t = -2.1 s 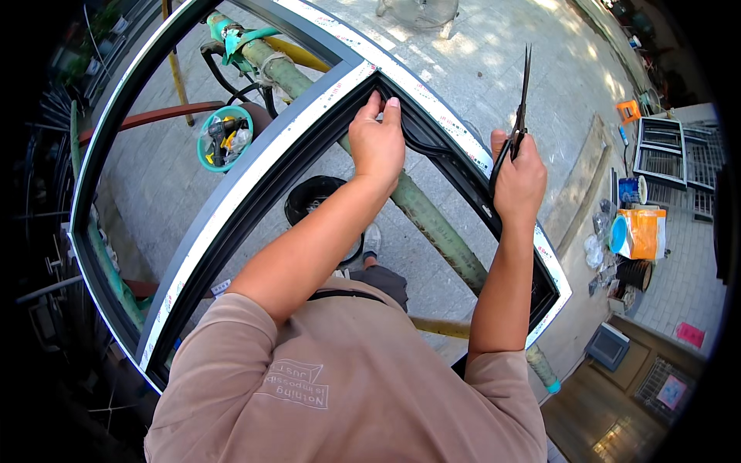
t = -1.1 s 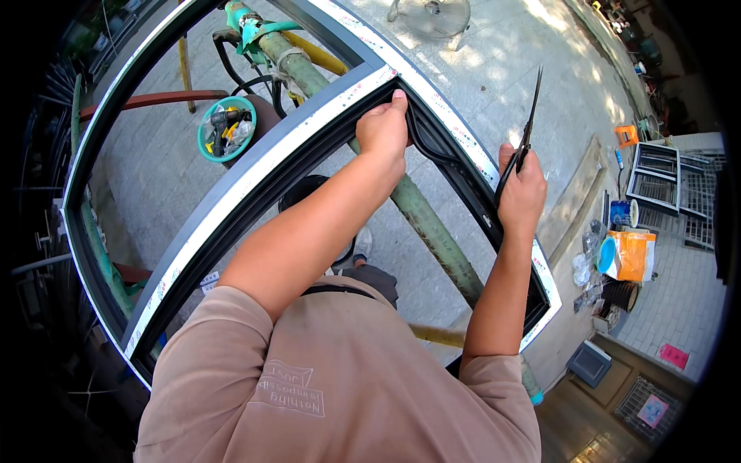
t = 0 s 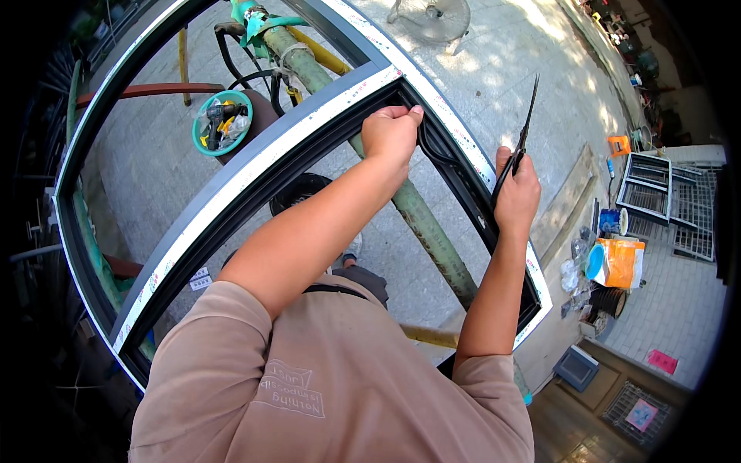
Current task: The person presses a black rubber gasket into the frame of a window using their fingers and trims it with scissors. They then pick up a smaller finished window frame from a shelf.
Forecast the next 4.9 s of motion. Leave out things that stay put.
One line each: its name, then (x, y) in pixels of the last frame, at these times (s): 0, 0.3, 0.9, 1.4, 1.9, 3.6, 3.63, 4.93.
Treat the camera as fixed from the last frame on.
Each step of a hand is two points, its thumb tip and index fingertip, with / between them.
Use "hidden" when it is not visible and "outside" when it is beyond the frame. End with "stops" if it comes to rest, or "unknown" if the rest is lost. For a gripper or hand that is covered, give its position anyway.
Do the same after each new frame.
black rubber gasket strip: (427, 150) (426, 151) (429, 153) (437, 156) (434, 155) (439, 157) (440, 157) (447, 160)
left hand: (419, 108)/(413, 114) (415, 105)/(413, 112) (423, 112)/(409, 112) (429, 126)/(416, 128) (425, 122)/(418, 127) (435, 128)/(427, 138) (434, 130)/(427, 138) (441, 139)/(430, 142)

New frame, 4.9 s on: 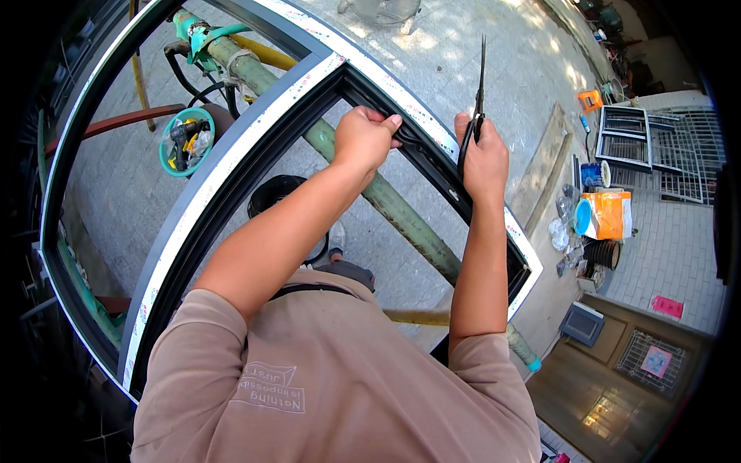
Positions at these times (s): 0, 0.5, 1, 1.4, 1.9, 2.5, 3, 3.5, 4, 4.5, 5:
black-handled scissors: (479, 106) (478, 106) (479, 105) (478, 107) (478, 105) (499, 102) (469, 186) (548, 280) (534, 264) (535, 274) (535, 274)
left hand: (398, 118)/(388, 123) (397, 120)/(387, 126) (399, 125)/(386, 126) (401, 119)/(392, 126) (389, 144)/(378, 122) (377, 121)/(418, 87) (379, 127)/(419, 87) stops
right hand: (457, 116)/(471, 139) (456, 115)/(470, 139) (458, 113)/(470, 137) (456, 116)/(469, 138) (455, 114)/(470, 139) (470, 111)/(481, 136) (449, 200)/(472, 212) (532, 292)/(541, 298) (528, 285)/(539, 289) (428, 154)/(412, 159) (435, 150)/(421, 152)

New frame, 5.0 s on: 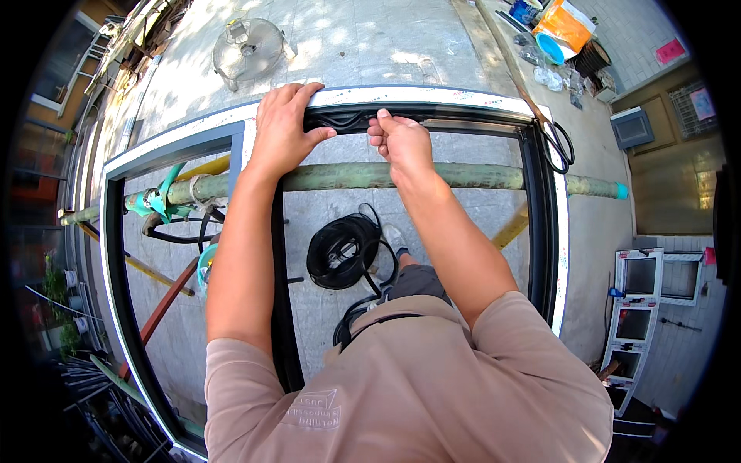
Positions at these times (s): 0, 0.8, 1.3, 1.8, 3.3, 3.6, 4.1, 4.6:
black rubber gasket strip: (350, 120) (355, 118) (345, 121) (345, 116) (334, 113) (333, 113) (339, 116) (341, 115)
right hand: (380, 110)/(374, 121) (383, 117)/(380, 126) (357, 125)/(364, 82) (359, 117)/(365, 82) (345, 112)/(367, 83) (342, 113)/(367, 85) (355, 116)/(364, 85) (358, 113)/(365, 84)

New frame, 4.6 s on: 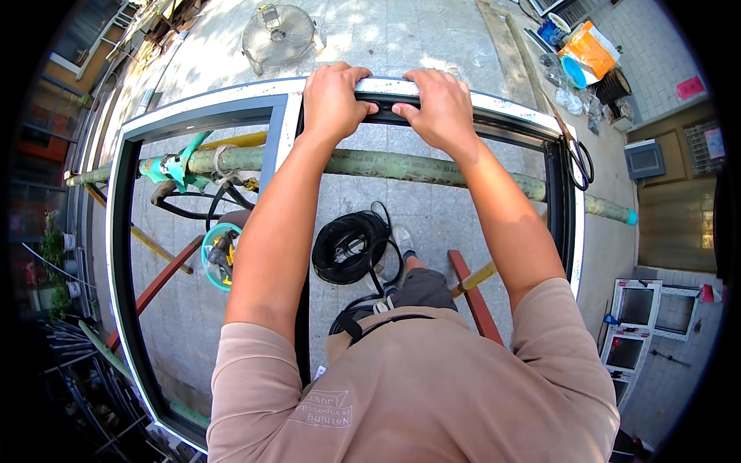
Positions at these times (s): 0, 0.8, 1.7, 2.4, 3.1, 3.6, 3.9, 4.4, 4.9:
black rubber gasket strip: (384, 104) (391, 106) (402, 107) (406, 105) (394, 107) (385, 106) (375, 103) (385, 106) (398, 106)
left hand: (372, 107)/(367, 76) (375, 108)/(376, 74) (354, 105)/(373, 71) (386, 108)/(370, 73) (376, 114)/(377, 73) (358, 106)/(378, 70) (330, 88)/(349, 58) (301, 107)/(278, 96) (302, 128)/(274, 90)
right hand: (399, 105)/(409, 79) (398, 112)/(411, 78) (445, 117)/(448, 81) (418, 110)/(443, 86) (408, 117)/(430, 80) (413, 113)/(419, 77) (426, 112)/(423, 74) (433, 115)/(431, 121) (443, 103)/(432, 113)

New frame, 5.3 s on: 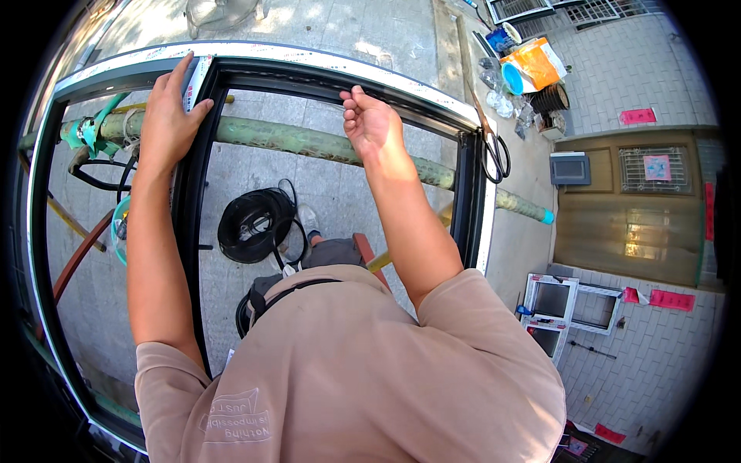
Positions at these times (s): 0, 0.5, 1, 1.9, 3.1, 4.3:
black rubber gasket strip: (318, 82) (325, 86) (307, 84) (285, 78) (279, 75) (269, 81)
right hand: (356, 86)/(346, 95) (409, 103)/(393, 108) (414, 104)/(401, 110) (295, 76)/(292, 86) (248, 70)/(241, 81) (219, 89)/(222, 109)

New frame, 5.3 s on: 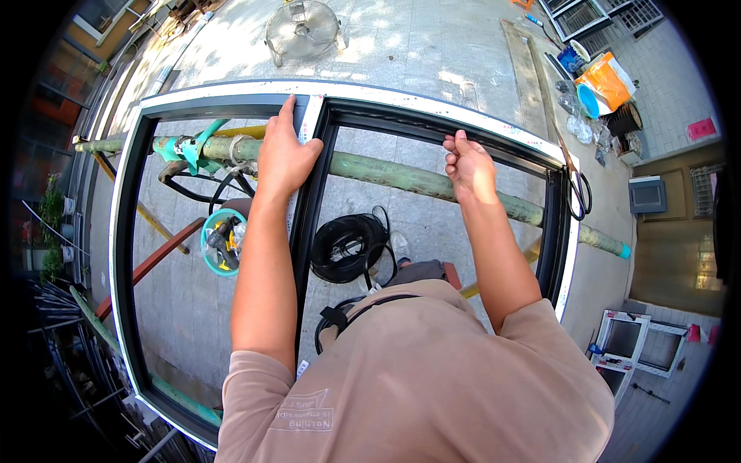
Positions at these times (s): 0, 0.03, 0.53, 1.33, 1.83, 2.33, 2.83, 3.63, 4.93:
black rubber gasket strip: (391, 118) (392, 117) (399, 118) (408, 118) (403, 119) (401, 118) (392, 114) (391, 115) (368, 124)
left hand: (312, 142)/(288, 97) (312, 141)/(288, 96) (307, 138)/(285, 95) (301, 135)/(286, 93) (306, 138)/(285, 95) (312, 137)/(289, 95) (314, 136)/(290, 93) (313, 139)/(290, 95) (287, 256)/(247, 237)
right hand: (458, 129)/(448, 139) (458, 129)/(448, 139) (413, 120)/(407, 131) (412, 116)/(407, 129) (464, 129)/(460, 140) (527, 153)/(516, 157) (430, 118)/(424, 131) (408, 118)/(405, 126) (315, 130)/(315, 141)

